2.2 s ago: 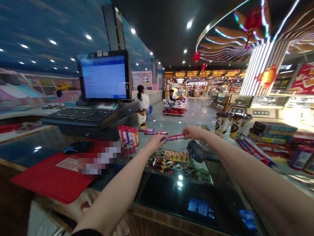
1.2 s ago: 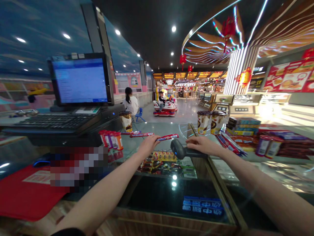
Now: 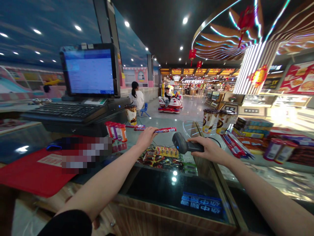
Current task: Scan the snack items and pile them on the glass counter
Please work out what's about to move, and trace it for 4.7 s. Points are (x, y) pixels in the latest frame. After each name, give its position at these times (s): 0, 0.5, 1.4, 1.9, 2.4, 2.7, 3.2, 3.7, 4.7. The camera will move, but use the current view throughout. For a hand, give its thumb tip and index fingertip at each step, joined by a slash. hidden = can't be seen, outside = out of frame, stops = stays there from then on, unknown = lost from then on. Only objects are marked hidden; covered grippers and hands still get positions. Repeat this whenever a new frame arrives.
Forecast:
long red candy stick: (164, 130) (164, 130) (164, 130) (166, 130) (167, 130) (168, 130) (168, 129) (173, 127) (249, 130)
left hand: (157, 134)/(159, 130) (157, 134)/(159, 130) (157, 134)/(159, 130) (158, 134)/(160, 130) (159, 134)/(162, 131) (160, 134)/(163, 131) (160, 131)/(157, 125) (162, 127)/(158, 123) (218, 125)/(216, 118)
right hand: (192, 153)/(188, 142) (193, 154)/(188, 143) (189, 159)/(184, 145) (189, 140)/(185, 135) (181, 134)/(178, 127) (179, 133)/(177, 129) (180, 133)/(178, 130) (184, 132)/(182, 129) (245, 139)/(246, 136)

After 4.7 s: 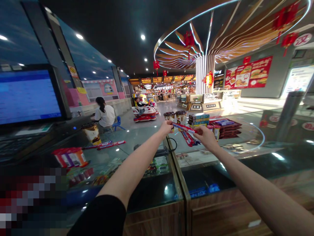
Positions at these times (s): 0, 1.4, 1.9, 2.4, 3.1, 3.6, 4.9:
long red candy stick: (184, 128) (193, 132) (193, 132) (192, 133) (188, 138) stops
long red candy stick: (111, 145) (111, 145) (111, 145) (111, 145) (111, 145) (111, 145) (120, 148)
right hand: (193, 133)/(194, 131) (195, 138)/(197, 137) (196, 136)/(197, 137) (197, 135)/(196, 133) (183, 135)/(182, 131) (164, 136)/(163, 133) (137, 145)/(132, 144)

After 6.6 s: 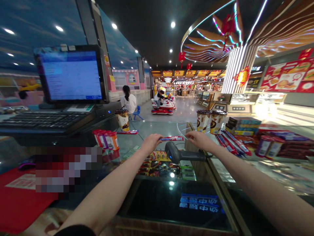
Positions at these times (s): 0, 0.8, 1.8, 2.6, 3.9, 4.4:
dark gray barcode scanner: (179, 154) (179, 154) (186, 147) (185, 148) (176, 146) (176, 146)
long red candy stick: (170, 139) (166, 138) (162, 135) (161, 134) (170, 133) (174, 133)
left hand: (161, 142)/(163, 139) (156, 141)/(158, 138) (153, 138)/(154, 135) (153, 137)/(154, 134) (160, 136)/(162, 133) (163, 134)/(165, 131)
right hand: (189, 139)/(185, 137) (184, 160)/(181, 147) (192, 154)/(188, 144) (192, 155)/(188, 145) (182, 137)/(179, 132) (185, 137)/(183, 134)

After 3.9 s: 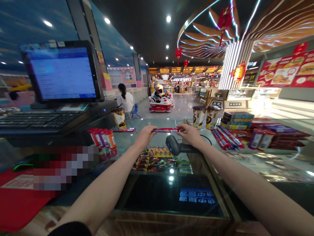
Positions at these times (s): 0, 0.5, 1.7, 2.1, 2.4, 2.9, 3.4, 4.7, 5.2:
long red candy stick: (165, 130) (168, 129) (215, 124) (224, 130) (224, 131) (225, 132) (223, 132) (223, 134) (217, 136)
left hand: (156, 133)/(158, 130) (159, 131)/(161, 128) (200, 121)/(202, 114) (216, 120)/(215, 114) (217, 122)/(215, 118) (219, 123)/(218, 119) (218, 125)/(217, 119) unknown
right hand: (178, 133)/(175, 129) (181, 133)/(179, 130) (230, 134)/(228, 129) (234, 140)/(233, 135) (229, 142)/(230, 138) (226, 143)/(226, 136) (226, 145)/(224, 135) (226, 143)/(226, 136) (217, 139)/(216, 134)

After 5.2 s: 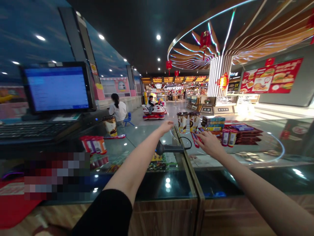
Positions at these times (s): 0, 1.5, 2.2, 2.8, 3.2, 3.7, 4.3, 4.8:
long red candy stick: (113, 138) (114, 141) (139, 139) (147, 141) (148, 141) (155, 139) (157, 137) (158, 138)
left hand: (174, 126)/(174, 124) (132, 138)/(126, 136) (152, 140)/(154, 134) (137, 141)/(142, 134) (140, 143)/(142, 140) (146, 141)/(147, 138) (148, 140)/(150, 137) (151, 144)/(154, 138)
right hand: (196, 140)/(196, 136) (160, 138)/(160, 141) (165, 138)/(165, 141) (167, 138)/(168, 142) (167, 138)/(166, 140) (168, 139)/(166, 137) stops

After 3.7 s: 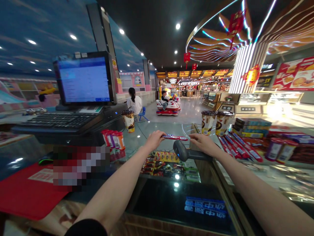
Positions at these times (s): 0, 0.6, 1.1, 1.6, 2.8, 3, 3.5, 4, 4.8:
dark gray barcode scanner: (187, 153) (187, 153) (187, 153) (187, 153) (191, 147) (191, 148) (190, 149) stops
long red candy stick: (175, 138) (178, 137) (180, 138) (173, 137) (167, 133) (167, 133) (167, 133) (167, 133) (174, 132)
left hand: (164, 138)/(166, 136) (167, 138)/(169, 135) (170, 143)/(174, 137) (165, 139)/(167, 135) (158, 135)/(161, 132) (159, 136)/(160, 132) (159, 136)/(160, 132) (159, 136)/(161, 132) (164, 133)/(167, 130)
right hand: (191, 140)/(188, 137) (191, 141)/(188, 138) (192, 141)/(189, 138) (193, 141)/(189, 140) (198, 156)/(192, 144) (198, 156)/(192, 144) (198, 157)/(192, 146) (197, 160)/(190, 146) (197, 139)/(193, 131)

